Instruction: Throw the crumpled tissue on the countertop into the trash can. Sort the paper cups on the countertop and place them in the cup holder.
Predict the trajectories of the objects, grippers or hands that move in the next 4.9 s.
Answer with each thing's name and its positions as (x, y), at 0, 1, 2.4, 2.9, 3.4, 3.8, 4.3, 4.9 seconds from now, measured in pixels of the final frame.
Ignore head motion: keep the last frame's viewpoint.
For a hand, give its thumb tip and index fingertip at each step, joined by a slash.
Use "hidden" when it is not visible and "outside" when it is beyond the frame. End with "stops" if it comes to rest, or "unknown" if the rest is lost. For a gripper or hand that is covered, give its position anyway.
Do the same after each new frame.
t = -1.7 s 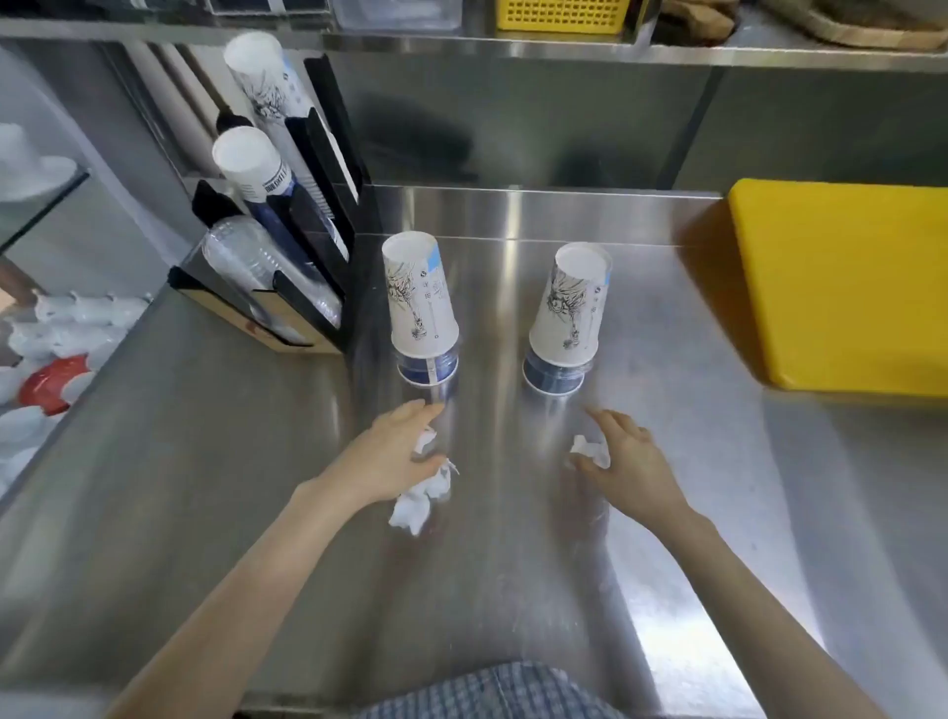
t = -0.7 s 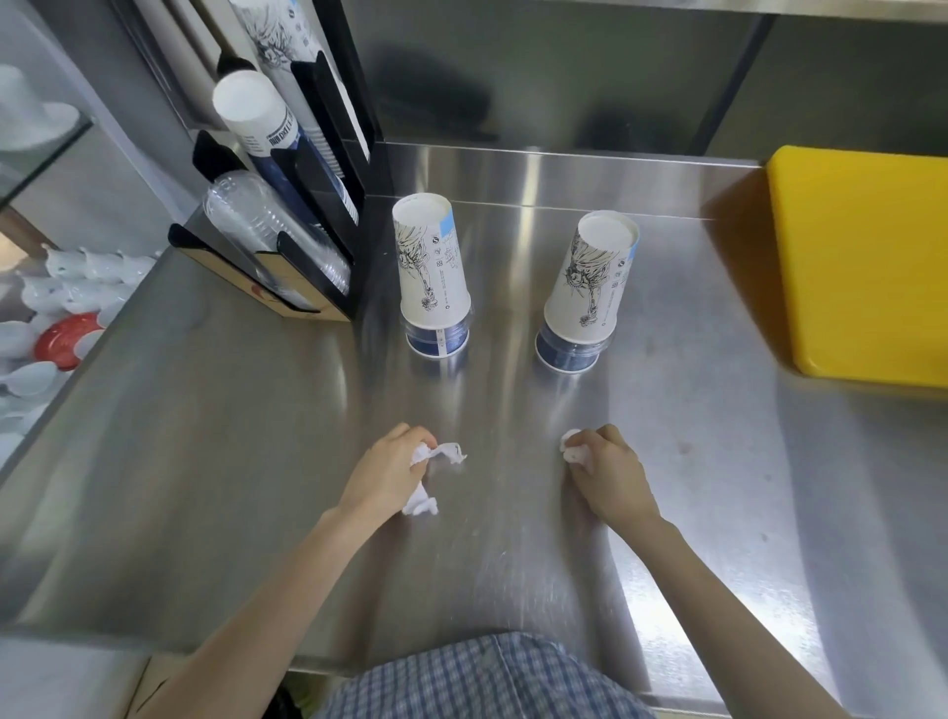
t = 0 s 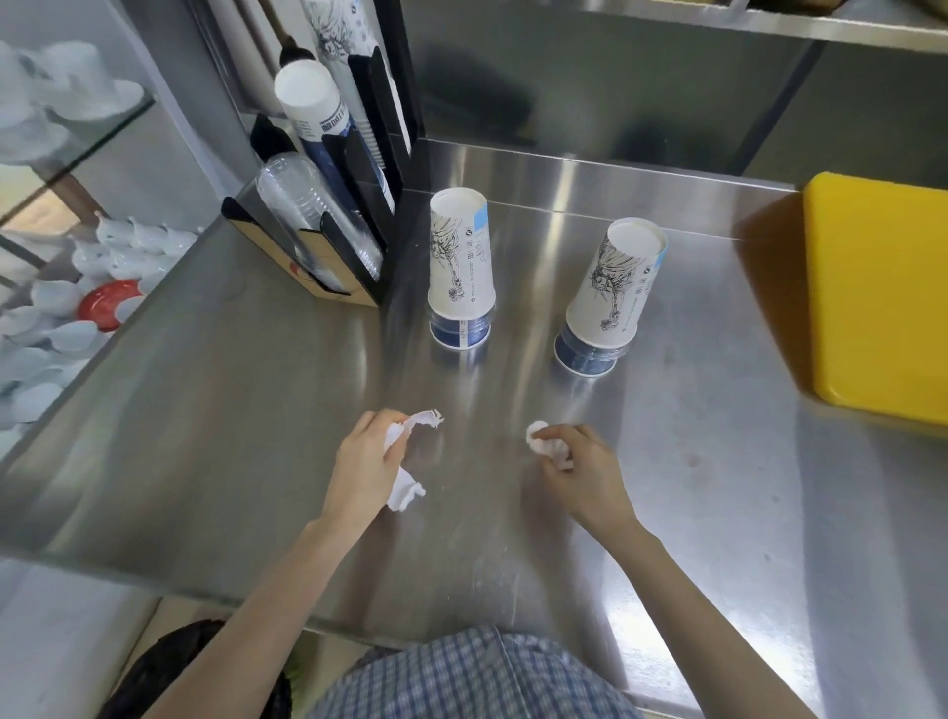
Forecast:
large crumpled white tissue: (403, 463) outside outside outside outside outside hidden hidden
small crumpled white tissue: (545, 442) (103, 685) (196, 713) hidden hidden hidden hidden hidden
left hand: (402, 424)/(411, 433) outside outside outside outside outside outside (301, 415)/(200, 293)
right hand: (540, 454)/(529, 438) (115, 702)/(88, 710) outside/(193, 713) outside outside outside outside (363, 421)/(363, 301)

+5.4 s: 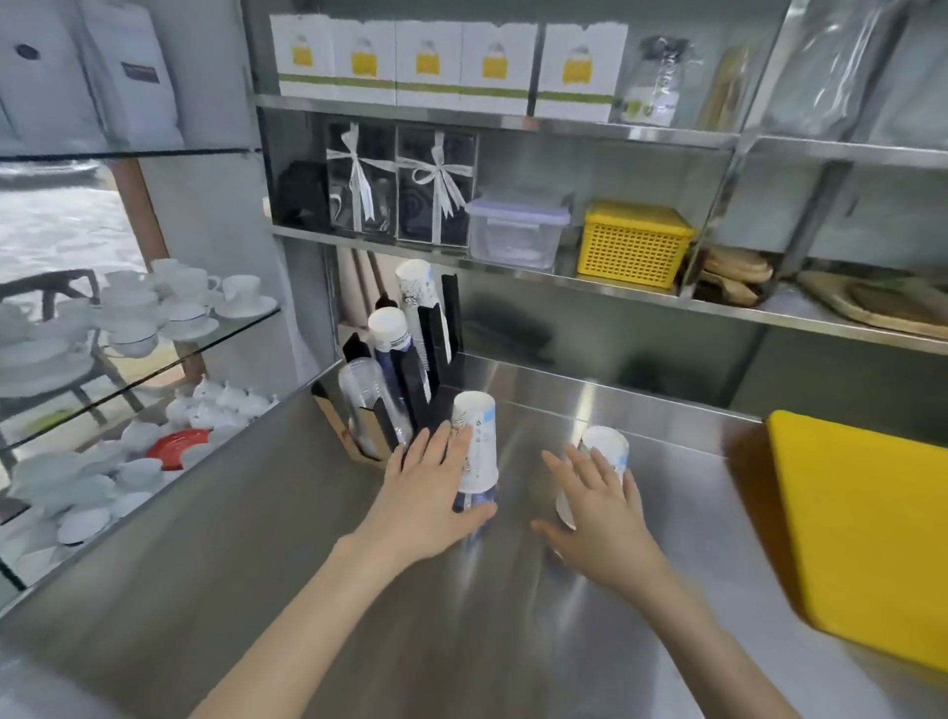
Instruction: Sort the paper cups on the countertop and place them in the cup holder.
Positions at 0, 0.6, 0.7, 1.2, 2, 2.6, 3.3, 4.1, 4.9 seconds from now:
white paper cup with tree print: (600, 460) (600, 460) (600, 460) (597, 462) (603, 425) (547, 444) (440, 571) (440, 588) (440, 588)
white paper cup with tree print: (476, 440) (476, 440) (476, 440) (476, 440) (476, 440) (476, 440) (476, 440) (476, 440) (474, 407)
left hand: (497, 493)/(469, 412) (574, 485)/(558, 420) (581, 490)/(564, 430) (597, 481)/(584, 445) (601, 439)/(587, 393) (544, 470)/(529, 418) (435, 587)/(419, 544) (431, 462)/(423, 440) (473, 432)/(460, 394)
right hand: (533, 506)/(546, 436) (581, 460)/(605, 414) (583, 462)/(604, 421) (593, 454)/(606, 424) (583, 455)/(621, 415) (527, 485)/(553, 437) (431, 599)/(454, 555) (471, 460)/(490, 427) (470, 418)/(491, 384)

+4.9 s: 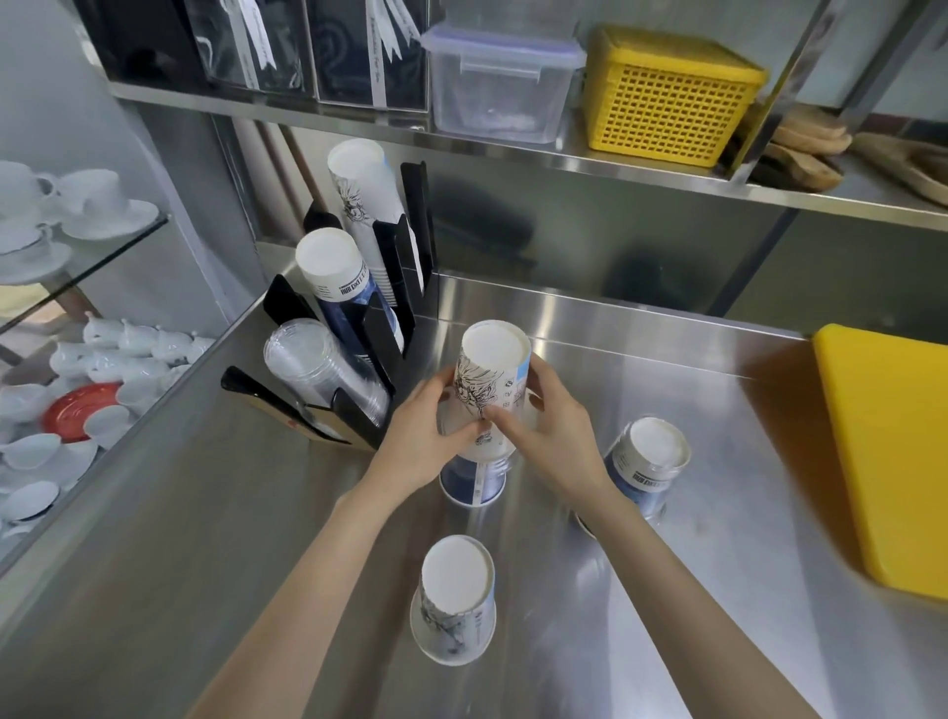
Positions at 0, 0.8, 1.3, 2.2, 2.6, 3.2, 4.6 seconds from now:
white paper cup with tree print: (487, 385) (493, 408) (458, 564) (435, 569) stops
clear plastic cup: hidden hidden (481, 436) (481, 436) (481, 436) (495, 396) (624, 625)
left hand: (487, 420)/(460, 359) (493, 458)/(455, 371) (465, 615)/(428, 533) (435, 552)/(415, 483) (474, 461)/(443, 406) (502, 417)/(484, 356) (637, 671)/(609, 572)
right hand: (486, 408)/(511, 349) (491, 451)/(525, 360) (456, 614)/(475, 522) (492, 546)/(501, 488) (493, 444)/(514, 381) (507, 399)/(522, 343) (653, 666)/(666, 599)

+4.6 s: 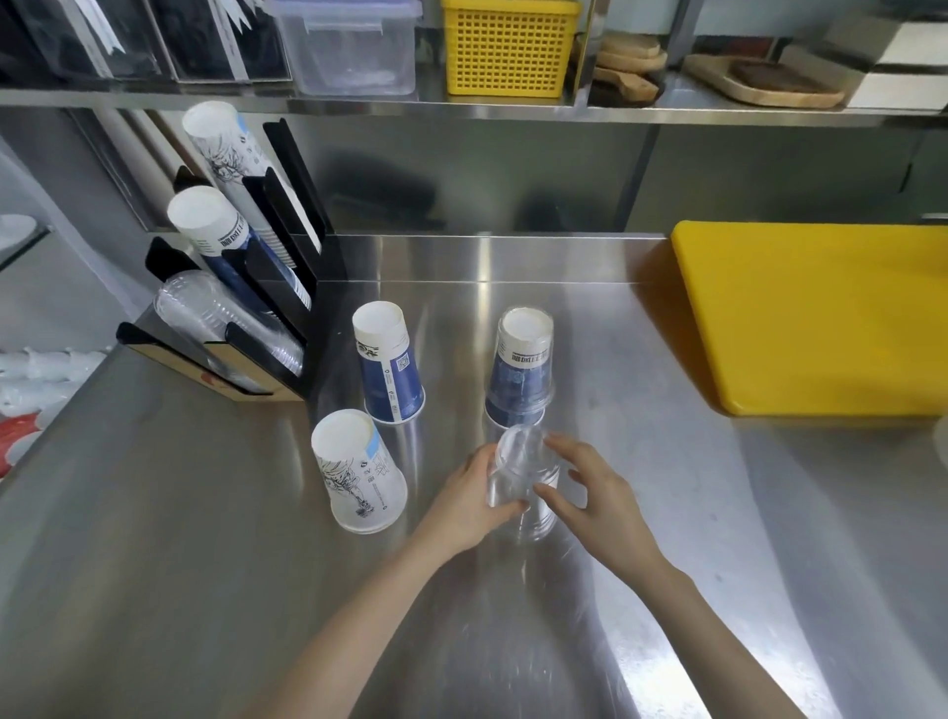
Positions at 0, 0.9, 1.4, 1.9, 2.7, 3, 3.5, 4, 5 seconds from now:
clear plastic cup: (521, 360) (523, 355) (524, 311) (528, 358) (514, 475) (506, 476) stops
blue and white paper cup: (520, 369) (520, 369) (520, 369) (520, 369) (520, 369) (520, 369) (520, 369) (520, 344) (365, 300)
left hand: (530, 502)/(505, 439) (529, 372)/(493, 324) (532, 329)/(505, 274) (543, 385)/(508, 311) (525, 491)/(500, 433) (517, 466)/(489, 405) (508, 391)/(482, 349) (517, 355)/(497, 310) (370, 312)/(334, 258)
right hand: (533, 487)/(538, 437) (527, 360)/(544, 319) (525, 321)/(550, 274) (537, 375)/(561, 313) (518, 487)/(536, 441) (539, 453)/(549, 421) (537, 380)/(558, 344) (529, 342)/(541, 306) (378, 284)/(380, 252)

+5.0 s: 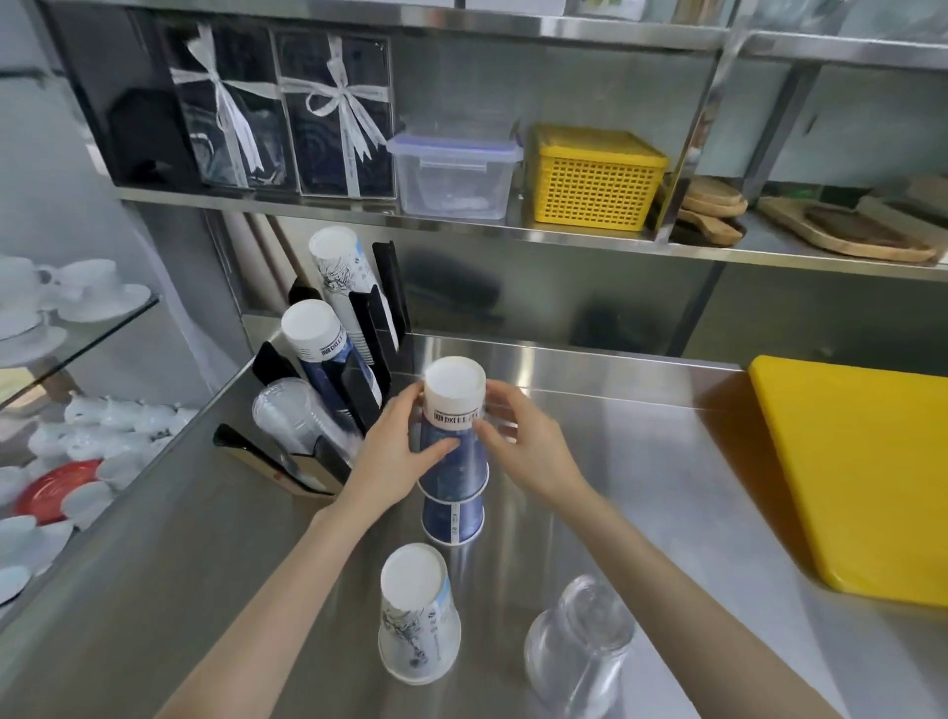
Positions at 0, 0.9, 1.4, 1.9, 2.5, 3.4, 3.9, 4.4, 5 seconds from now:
blue and white paper cup: (453, 428) (449, 482) (449, 485) (450, 483) (472, 443) (286, 308) (268, 249) (304, 319) (302, 335)
left hand: (455, 440)/(426, 379) (442, 476)/(441, 432) (439, 501)/(411, 428) (457, 514)/(437, 461) (480, 478)/(451, 410) (308, 356)/(263, 274) (284, 287)/(258, 230) (314, 356)/(304, 308) (295, 342)/(300, 297)
right hand: (472, 418)/(476, 383) (466, 474)/(458, 442) (462, 491)/(478, 424) (447, 498)/(461, 437) (469, 460)/(485, 387) (280, 336)/(303, 223) (263, 262)/(283, 186) (302, 335)/(317, 281) (304, 359)/(310, 309)

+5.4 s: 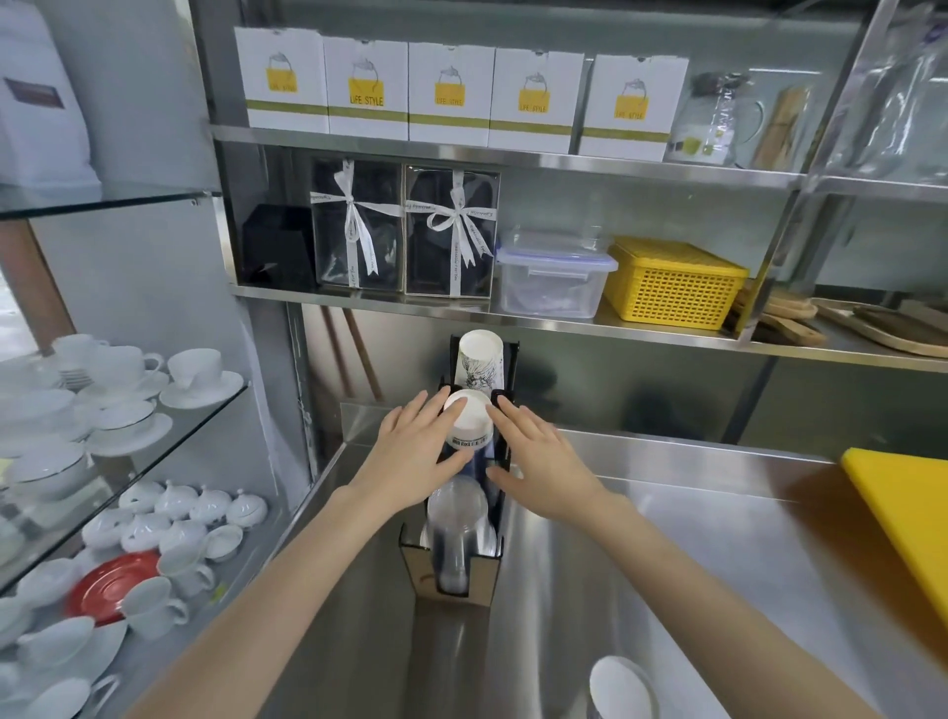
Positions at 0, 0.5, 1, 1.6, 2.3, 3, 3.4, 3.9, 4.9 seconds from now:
white paper cup with tree print: (621, 692) (621, 692) (621, 692) outside (604, 553) (522, 327) (490, 312) (485, 353) (497, 355)
left hand: (470, 446)/(463, 391) (517, 566)/(507, 486) outside/(550, 628) outside (586, 615)/(543, 518) (512, 379)/(482, 324) (483, 360)/(461, 311) (473, 381)/(464, 347) (512, 404)/(504, 337)
right hand: (484, 464)/(487, 396) (551, 595)/(561, 501) outside/(617, 620) outside/(614, 645) (612, 581)/(636, 459) (529, 341)/(549, 248) (493, 320)/(512, 249) (488, 365)/(494, 305) (550, 411)/(557, 347)

